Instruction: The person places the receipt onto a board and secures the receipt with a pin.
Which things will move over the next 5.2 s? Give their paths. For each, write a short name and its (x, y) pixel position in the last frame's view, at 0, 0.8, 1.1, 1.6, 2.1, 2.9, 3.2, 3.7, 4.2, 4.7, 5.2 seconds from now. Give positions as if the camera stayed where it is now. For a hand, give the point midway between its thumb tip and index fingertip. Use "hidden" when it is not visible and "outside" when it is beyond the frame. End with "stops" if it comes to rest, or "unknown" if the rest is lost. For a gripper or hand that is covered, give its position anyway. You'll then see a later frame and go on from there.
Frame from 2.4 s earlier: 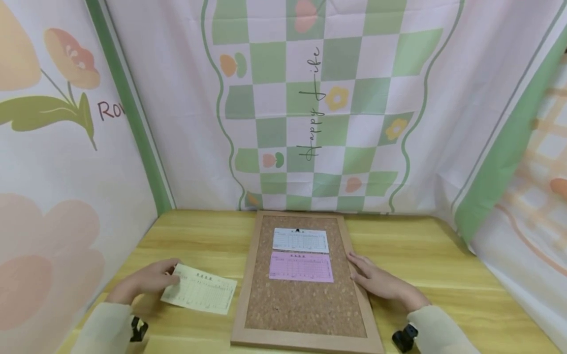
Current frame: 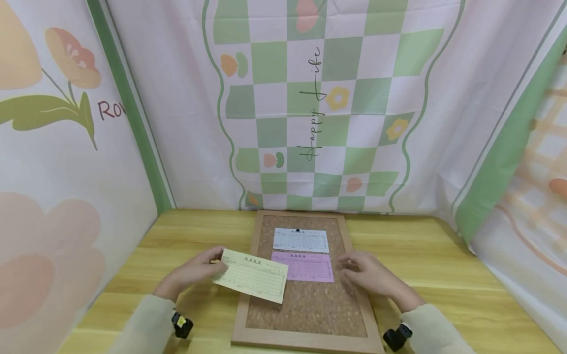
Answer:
yellow paper receipt: (252, 275) (276, 276) (284, 277) (293, 285) (298, 294) (300, 300) stops
left hand: (244, 262) (267, 260) (275, 261) (279, 269) (285, 280) (285, 288) (285, 290) (286, 289) (282, 299) stops
right hand: (350, 265) (332, 279) (329, 283) (339, 287) (344, 292) (345, 296) (346, 298) (345, 298) (346, 298) (346, 298) (354, 289)

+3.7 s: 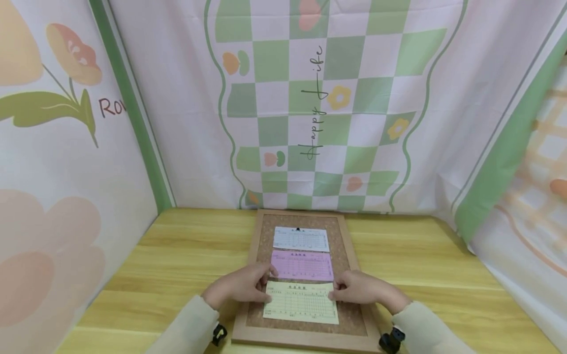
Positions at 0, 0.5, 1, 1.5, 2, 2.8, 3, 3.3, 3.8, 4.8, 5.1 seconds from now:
small silver thumbtack: hidden hidden hidden hidden hidden (385, 287) (386, 287) (387, 287) (386, 284) (365, 272) (354, 272)
left hand: (286, 288) (283, 298) stops
right hand: (346, 297) (346, 297) (346, 297) (354, 288) (381, 275) (399, 285) (400, 286) (400, 286) (399, 284) (378, 273) (365, 271)

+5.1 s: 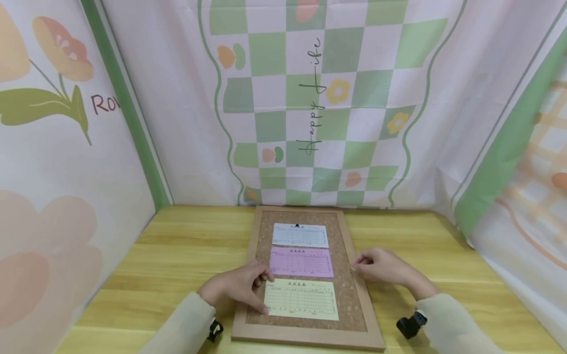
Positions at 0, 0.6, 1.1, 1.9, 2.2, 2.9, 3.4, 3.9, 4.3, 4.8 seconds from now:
small silver thumbtack: (353, 268) (326, 272) (312, 277) (297, 280) stops
right hand: (365, 268) (339, 272) (324, 275) (309, 278) stops

